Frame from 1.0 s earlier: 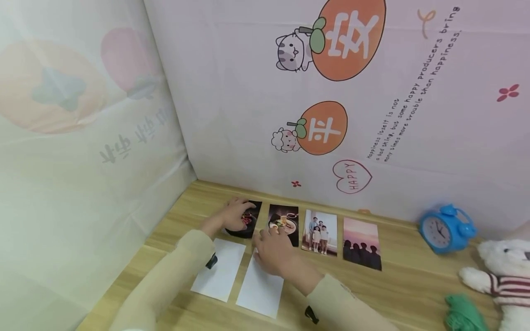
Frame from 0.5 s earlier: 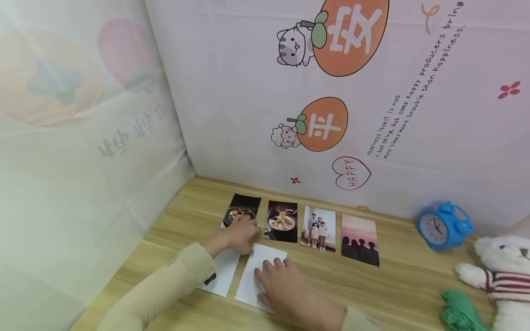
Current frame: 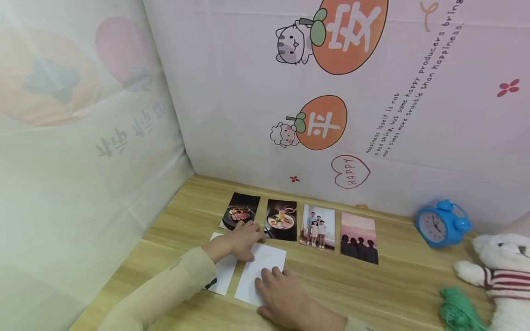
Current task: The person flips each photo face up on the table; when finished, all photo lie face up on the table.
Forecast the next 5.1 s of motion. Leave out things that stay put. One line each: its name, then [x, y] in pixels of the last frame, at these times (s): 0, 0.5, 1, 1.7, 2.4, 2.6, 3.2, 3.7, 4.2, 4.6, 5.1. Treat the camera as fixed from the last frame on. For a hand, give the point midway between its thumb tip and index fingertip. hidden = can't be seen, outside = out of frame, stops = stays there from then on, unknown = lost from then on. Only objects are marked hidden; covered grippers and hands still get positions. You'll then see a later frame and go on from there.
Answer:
left hand: [265, 251] [264, 254] [265, 249] [270, 243] [274, 236] [274, 242] [278, 258] [277, 260] [273, 268] stops
right hand: [262, 297] [264, 296] [264, 296] [251, 290] [259, 285] [261, 284] [268, 286] [277, 296] stops

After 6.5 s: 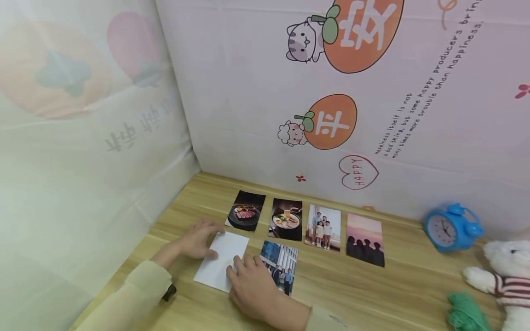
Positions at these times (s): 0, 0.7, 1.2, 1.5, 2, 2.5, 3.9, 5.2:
left hand: [227, 244] [228, 242] [227, 245] [228, 243] [227, 242] [227, 232] [229, 224] [234, 232]
right hand: [235, 280] [235, 285] [234, 284] [234, 284] [235, 284] [229, 281] [212, 280] [221, 276]

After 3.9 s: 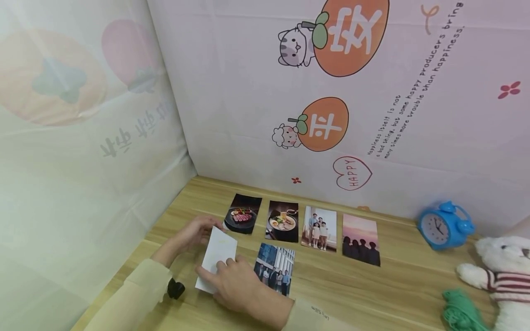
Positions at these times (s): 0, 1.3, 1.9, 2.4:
blue and purple twilight sky photo: [216, 260] [214, 262] [219, 270] [219, 271]
left hand: [225, 226] [231, 235] [233, 256] [233, 258]
right hand: [210, 283] [218, 279] [223, 290] [223, 292]

